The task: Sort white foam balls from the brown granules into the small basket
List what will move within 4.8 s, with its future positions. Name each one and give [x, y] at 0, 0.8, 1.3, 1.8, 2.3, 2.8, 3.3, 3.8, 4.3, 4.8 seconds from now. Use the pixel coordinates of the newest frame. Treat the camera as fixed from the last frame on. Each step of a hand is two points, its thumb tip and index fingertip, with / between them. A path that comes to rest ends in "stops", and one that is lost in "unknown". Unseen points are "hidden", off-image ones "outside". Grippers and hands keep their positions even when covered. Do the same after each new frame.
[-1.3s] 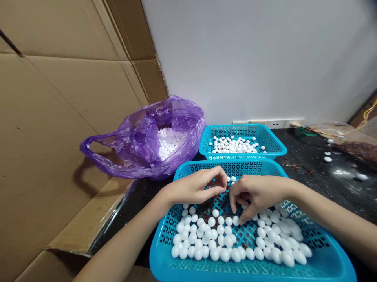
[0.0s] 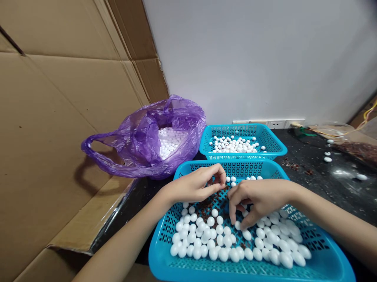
white foam ball: [238, 226] [228, 166] [227, 169] [227, 170] [226, 171] [227, 169] [227, 169] [227, 172] [225, 175] hidden
left hand: [223, 186]/[225, 186] [217, 166]/[205, 166] [219, 167]/[205, 168] [219, 167]/[204, 169] [219, 168]/[204, 170] [219, 167]/[205, 169] [223, 173]/[218, 168] [225, 175]/[219, 172] [206, 152]/[211, 151] [213, 156]/[213, 158]
right hand: [242, 231]/[233, 227] [231, 173]/[231, 166] [231, 177]/[234, 170] [230, 178]/[233, 171] [230, 178]/[232, 171] [230, 177]/[231, 170] [231, 174]/[225, 168] [230, 177]/[225, 170] [227, 181]/[221, 172] [241, 146]/[239, 136]

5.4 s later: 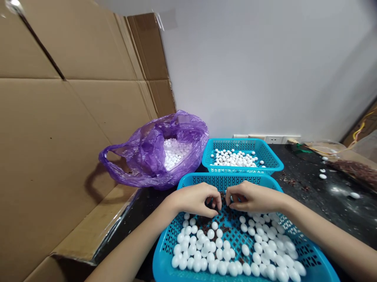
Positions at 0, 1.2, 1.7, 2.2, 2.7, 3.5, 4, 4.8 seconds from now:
white foam ball: hidden hidden hidden hidden hidden hidden [237, 210] [241, 229]
small brown granule: hidden hidden [218, 185] [220, 176] [219, 167] [217, 174] [214, 233] [233, 239]
left hand: [216, 215]/[220, 213] [225, 203]/[220, 202] [218, 183]/[217, 184] [219, 176]/[219, 178] [220, 167]/[218, 169] [217, 174]/[215, 176] [211, 235]/[208, 238] [232, 243]/[229, 250]
right hand: [235, 207]/[230, 208] [234, 199]/[230, 200] [225, 195]/[225, 196] [226, 216]/[226, 214] [245, 239]/[234, 232] [239, 270]/[224, 268] [238, 211]/[233, 207] [245, 228]/[239, 221]

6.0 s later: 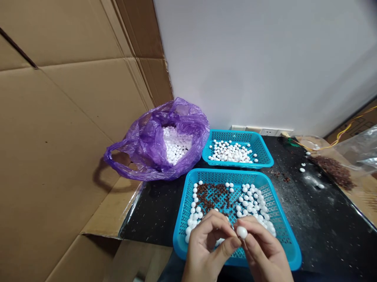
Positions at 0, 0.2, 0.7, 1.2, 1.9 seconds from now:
white foam ball: [242, 233] [242, 234] [239, 233] [242, 231] [247, 221]
left hand: [238, 240]/[235, 244] [238, 241]/[234, 244] [237, 238]/[229, 241] [236, 234]/[224, 239] [228, 230]/[216, 234]
right hand: [246, 235]/[239, 228] [244, 235]/[238, 231] [243, 238]/[238, 230] [246, 236]/[242, 229] [251, 226]/[248, 219]

